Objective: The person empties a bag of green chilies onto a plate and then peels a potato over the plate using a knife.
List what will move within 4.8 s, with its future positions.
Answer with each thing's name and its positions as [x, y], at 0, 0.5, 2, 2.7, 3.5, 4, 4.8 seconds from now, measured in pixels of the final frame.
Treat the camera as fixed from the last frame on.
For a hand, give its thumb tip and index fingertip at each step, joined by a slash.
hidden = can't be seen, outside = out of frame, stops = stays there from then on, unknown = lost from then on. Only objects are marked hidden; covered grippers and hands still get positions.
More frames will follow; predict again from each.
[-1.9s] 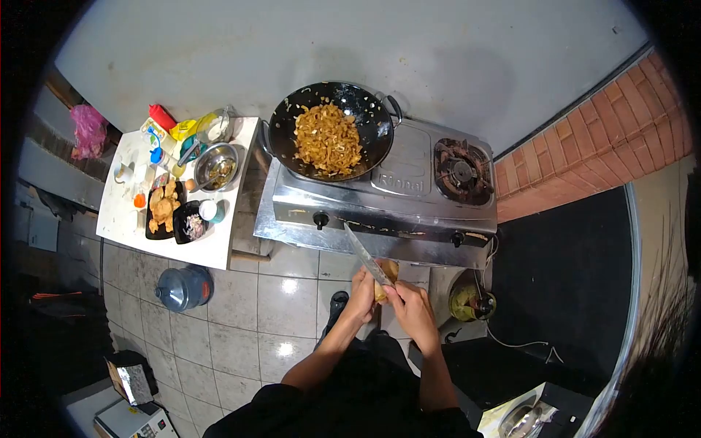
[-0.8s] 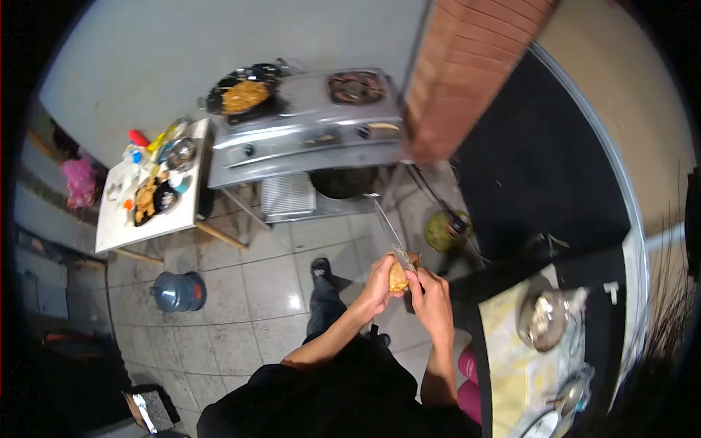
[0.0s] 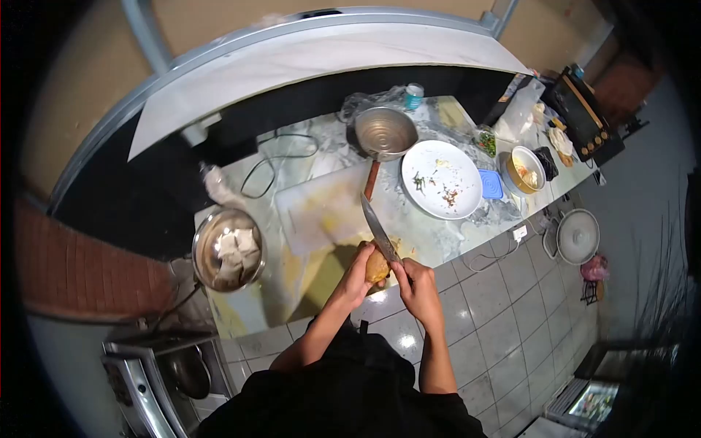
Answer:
potato: [378, 266] [421, 204] [452, 353] [466, 258] [455, 183] [457, 179] [452, 183]
kitchen knife: [380, 234] [421, 177] [450, 372] [455, 253] [450, 168] [445, 147] [452, 164]
left hand: [367, 243]/[386, 245] [412, 186]/[423, 195] [439, 370]/[445, 350] [453, 263]/[459, 249] [442, 176]/[451, 176] [443, 168]/[447, 171] [437, 174]/[454, 174]
right hand: [395, 262]/[405, 275] [437, 194]/[443, 205] [472, 348]/[474, 337] [481, 243]/[487, 238] [470, 174]/[473, 178] [468, 161]/[473, 167] [467, 169]/[469, 174]

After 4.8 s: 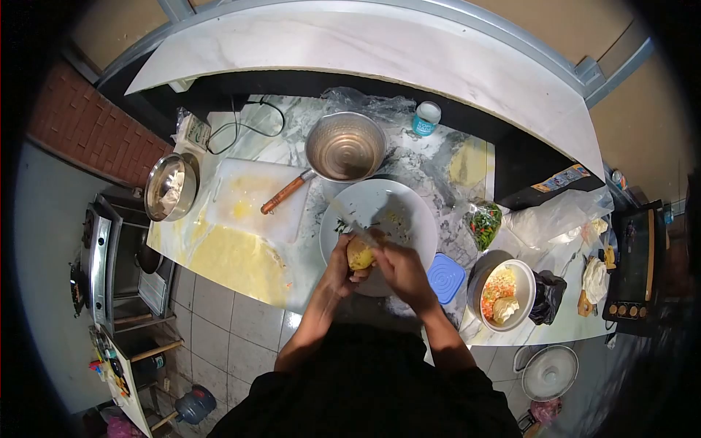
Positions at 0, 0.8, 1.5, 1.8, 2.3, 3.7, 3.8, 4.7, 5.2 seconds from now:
kitchen knife: [364, 234] [367, 213] [368, 221] [367, 221] [365, 223] [374, 204] [370, 209] [373, 207] [370, 212]
left hand: [348, 232]/[374, 244] [346, 232]/[372, 243] [349, 231]/[375, 239] [352, 229]/[377, 237] [354, 228]/[374, 228] [360, 229]/[373, 226] [359, 229]/[371, 227] [363, 232]/[372, 227] [366, 230]/[371, 228]
right hand: [376, 253]/[383, 259] [379, 247]/[384, 256] [381, 250]/[385, 257] [383, 250]/[387, 257] [384, 250]/[392, 261] [388, 236]/[391, 245] [385, 239]/[388, 246] [387, 240]/[390, 248] [387, 244]/[384, 243]

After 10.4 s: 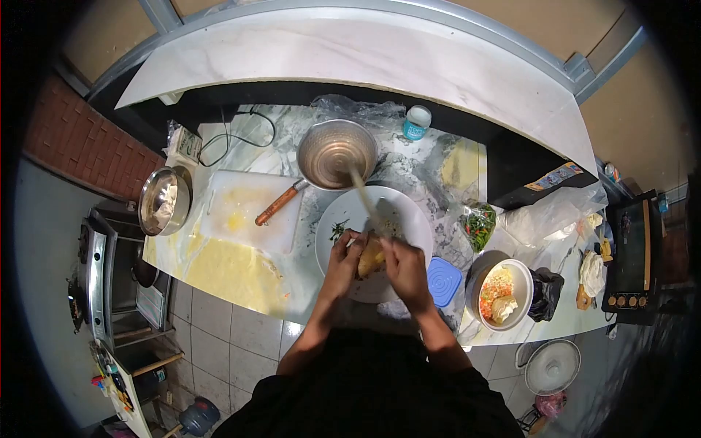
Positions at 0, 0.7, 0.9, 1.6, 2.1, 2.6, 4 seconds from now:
kitchen knife: [370, 208] [369, 211] [363, 217] [363, 224] [370, 210] [374, 214] [363, 223]
right hand: [382, 241]/[387, 250] [384, 249]/[381, 246] [381, 251]/[387, 261] [382, 256]/[386, 264] [385, 250]/[389, 257] [392, 246]/[400, 258] [377, 252]/[385, 262]

